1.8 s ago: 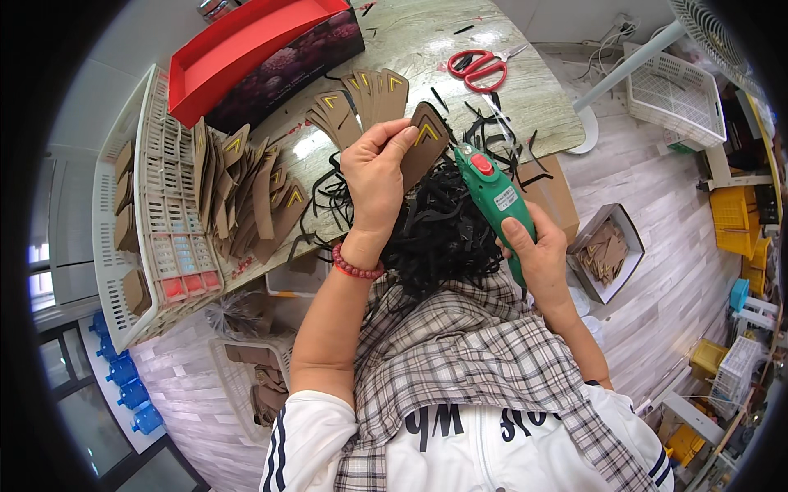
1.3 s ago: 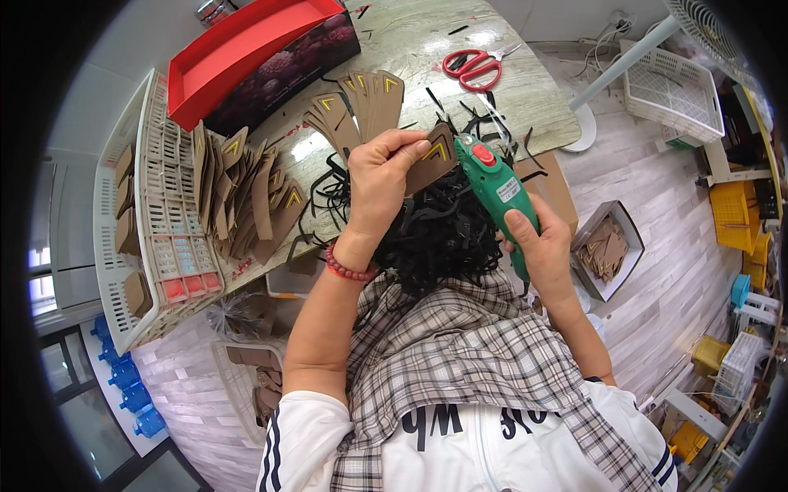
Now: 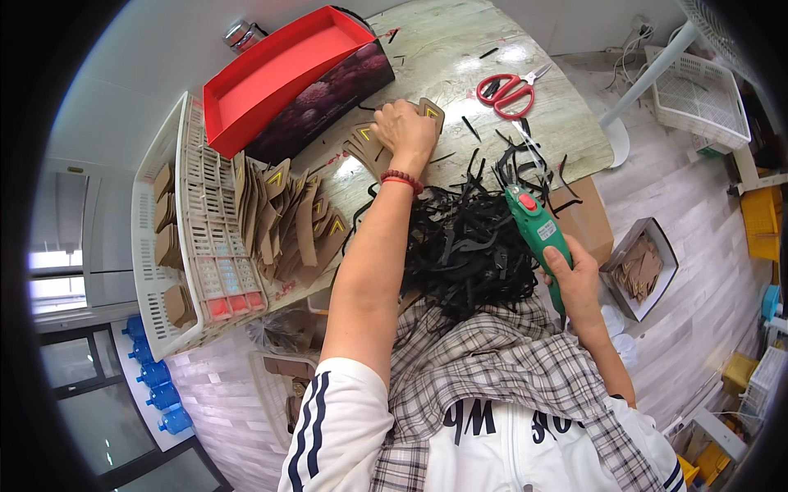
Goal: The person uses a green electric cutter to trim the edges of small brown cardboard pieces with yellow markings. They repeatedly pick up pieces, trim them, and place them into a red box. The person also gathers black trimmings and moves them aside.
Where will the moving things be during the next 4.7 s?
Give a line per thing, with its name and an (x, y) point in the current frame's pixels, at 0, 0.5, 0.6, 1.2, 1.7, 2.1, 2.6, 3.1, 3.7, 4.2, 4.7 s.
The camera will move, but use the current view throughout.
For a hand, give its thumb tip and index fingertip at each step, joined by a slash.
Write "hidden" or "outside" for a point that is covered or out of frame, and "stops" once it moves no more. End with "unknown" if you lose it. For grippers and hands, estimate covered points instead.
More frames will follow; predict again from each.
green electric cutter: (538, 231) (526, 214) (525, 218) (530, 218) (536, 220) (533, 223) (535, 219) (542, 226) (533, 225) (532, 224) (525, 216)
brown piece with yellow chevron: (426, 130) (457, 161) (466, 168) (480, 185) (469, 192) (463, 187) (461, 210) hidden hidden hidden hidden
brown piece with yellow chevron: hidden hidden hidden (419, 144) (419, 144) (419, 144) (419, 144) (419, 144) (436, 142) (443, 144) (453, 158)
left hand: (429, 116)/(415, 114) (433, 131)/(428, 129) (439, 138)/(436, 138) (461, 155)/(460, 154) (459, 160)/(461, 154) (457, 162)/(462, 157) (456, 181)/(460, 177) (274, 134)/(263, 128) (436, 134)/(419, 124) (440, 140)/(434, 130) (427, 128)/(426, 125)
right hand: (545, 249)/(544, 239) (532, 234)/(531, 225) (532, 238)/(531, 227) (535, 238)/(534, 226) (540, 240)/(538, 228) (539, 244)/(536, 230) (542, 239)/(539, 225) (549, 244)/(544, 233) (539, 243)/(536, 236) (538, 240)/(536, 235) (531, 238)/(532, 226)

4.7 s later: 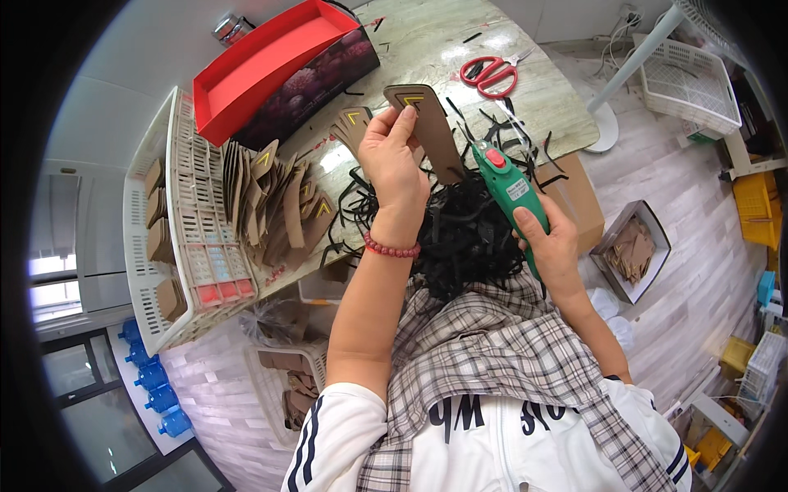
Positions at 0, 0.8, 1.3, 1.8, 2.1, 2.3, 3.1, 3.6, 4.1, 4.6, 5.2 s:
green electric cutter: (510, 191) (519, 194) (520, 199) (522, 196) (525, 196) (525, 195) (527, 202) (510, 192) (513, 192) stops
brown piece with yellow chevron: (431, 130) (468, 171) (444, 160) (454, 167) (450, 167) (442, 178) hidden hidden hidden hidden hidden
brown piece with yellow chevron: hidden hidden hidden hidden hidden hidden (423, 129) (427, 136) (459, 148) (468, 170) (446, 156)
left hand: (407, 108)/(407, 106) (447, 143)/(448, 141) (435, 137)/(437, 129) (448, 147)/(452, 140) (447, 147)/(451, 142) (438, 152)/(440, 147) (422, 127)/(408, 126) (410, 111)/(407, 106) (437, 124)/(434, 124) (452, 143)/(451, 139) (441, 141)/(443, 133)
right hand: (516, 212)/(517, 201) (524, 212)/(523, 202) (526, 218)/(523, 206) (528, 216)/(525, 204) (530, 214)/(528, 202) (532, 214)/(529, 202) (534, 219)/(530, 210) (516, 211)/(516, 202) (519, 211)/(518, 201) (523, 210)/(522, 200) (524, 215)/(522, 204)

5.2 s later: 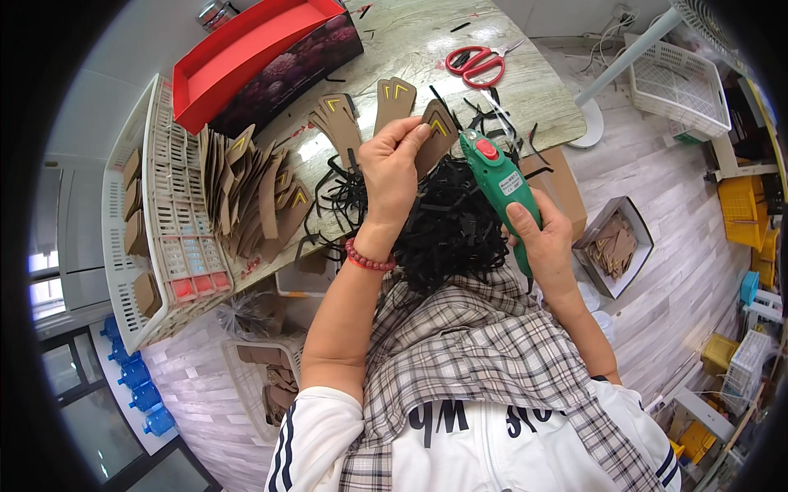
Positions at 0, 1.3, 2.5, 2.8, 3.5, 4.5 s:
brown piece with yellow chevron: (395, 105) (396, 107) (446, 149) (442, 158) (430, 146) (206, 161)
left hand: (424, 128)/(427, 120) (403, 95)/(384, 94) (428, 120)/(428, 119) (431, 128)/(433, 126) (424, 129)/(431, 124) (333, 90)/(322, 89)

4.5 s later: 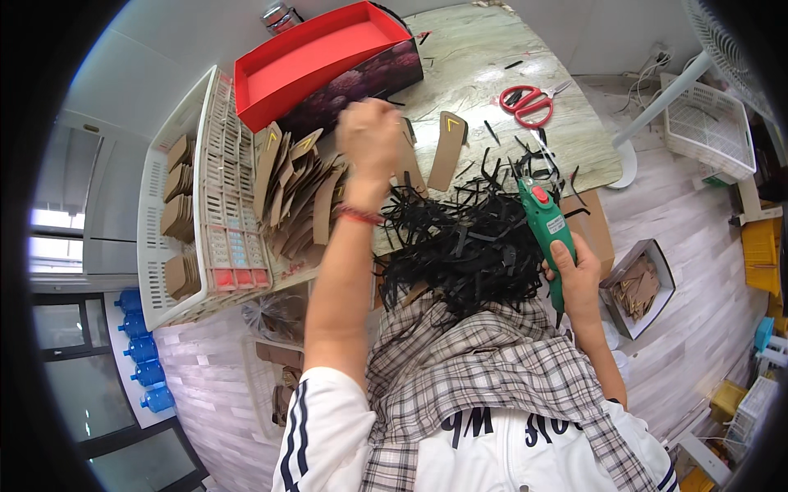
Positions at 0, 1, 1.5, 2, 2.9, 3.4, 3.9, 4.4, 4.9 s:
green electric cutter: (548, 225) (538, 219) (533, 219) (540, 213) (544, 218) (551, 217) (553, 221) (544, 231) (537, 239)
brown piece with yellow chevron: (447, 150) (462, 146) (488, 170) (499, 185) (485, 174) (484, 189) (465, 147) (483, 139) (467, 141)
left hand: (395, 113)/(385, 110) (446, 125)/(447, 121) (464, 140)/(461, 140) (480, 155)/(482, 154) (475, 154)/(481, 149) (488, 173)/(487, 175) (429, 157)/(425, 151) (479, 177)/(479, 166) (481, 170)/(483, 165)
right hand: (553, 243)/(549, 235) (543, 237)/(542, 232) (538, 238)/(537, 231) (543, 232)/(542, 223) (548, 238)/(545, 227) (556, 234)/(550, 227) (559, 240)/(553, 235) (551, 250)/(548, 239) (544, 259)/(547, 245)

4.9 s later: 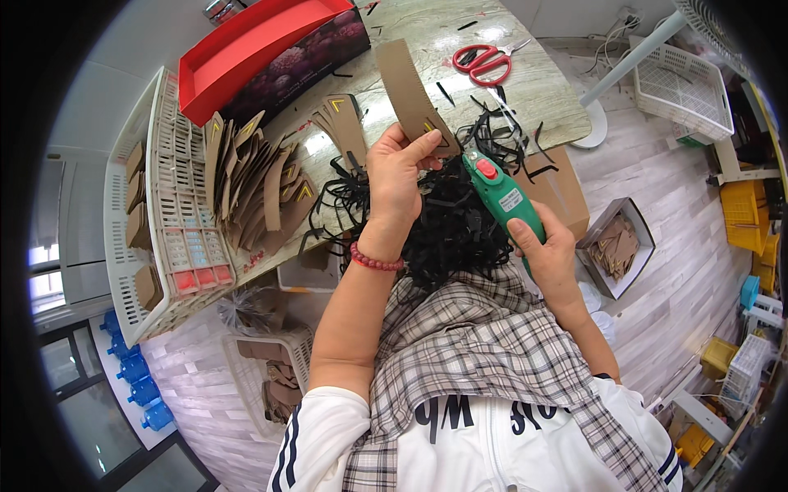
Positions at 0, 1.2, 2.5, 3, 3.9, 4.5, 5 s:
brown piece with yellow chevron: (412, 101) (422, 106) (378, 117) (373, 112) (212, 155) stops
brown piece with yellow chevron: (347, 128) (347, 128) (347, 128) (347, 128) (347, 128) (400, 113) (414, 111)
left hand: (434, 131)/(435, 126) (444, 138)/(445, 132) (417, 126)/(408, 121) (420, 126)/(411, 120) (279, 110)/(286, 111) (401, 115)/(385, 92) (406, 114)/(406, 101)
right hand: (511, 221)/(514, 206) (513, 219)/(513, 205) (504, 210)/(504, 196) (505, 211)/(504, 200) (507, 214)/(507, 202) (515, 207)/(513, 197) (516, 206)/(514, 198)

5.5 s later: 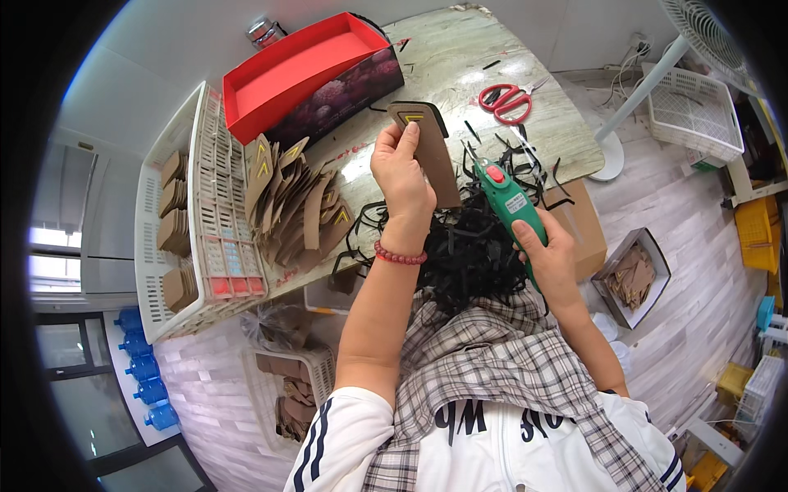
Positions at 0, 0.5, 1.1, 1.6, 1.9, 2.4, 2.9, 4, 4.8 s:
green electric cutter: (510, 204) (518, 208) (522, 204) (521, 211) (525, 207) (535, 210) (536, 218) (511, 206) (523, 203)
brown piece with yellow chevron: (430, 151) (464, 171) (472, 187) (452, 168) (461, 183) (288, 151) (265, 159) (265, 166) (265, 166)
brown piece with yellow chevron: hidden (409, 157) (409, 157) (409, 157) (409, 157) (409, 157) (409, 157) (446, 153) (470, 179)
left hand: (409, 123)/(411, 119) (445, 142)/(445, 141) (461, 160)/(463, 161) (446, 152)/(450, 146) (458, 162)/(463, 160) (279, 135)/(284, 126) (245, 132)/(236, 127) (428, 133)/(422, 133) (459, 158)/(452, 158)
right hand: (515, 223)/(517, 215) (523, 228)/(521, 220) (527, 223)/(525, 216) (527, 229)/(525, 221) (530, 227)/(527, 220) (541, 226)/(535, 221) (542, 234)/(538, 227) (516, 225)/(517, 215) (528, 222)/(525, 212)

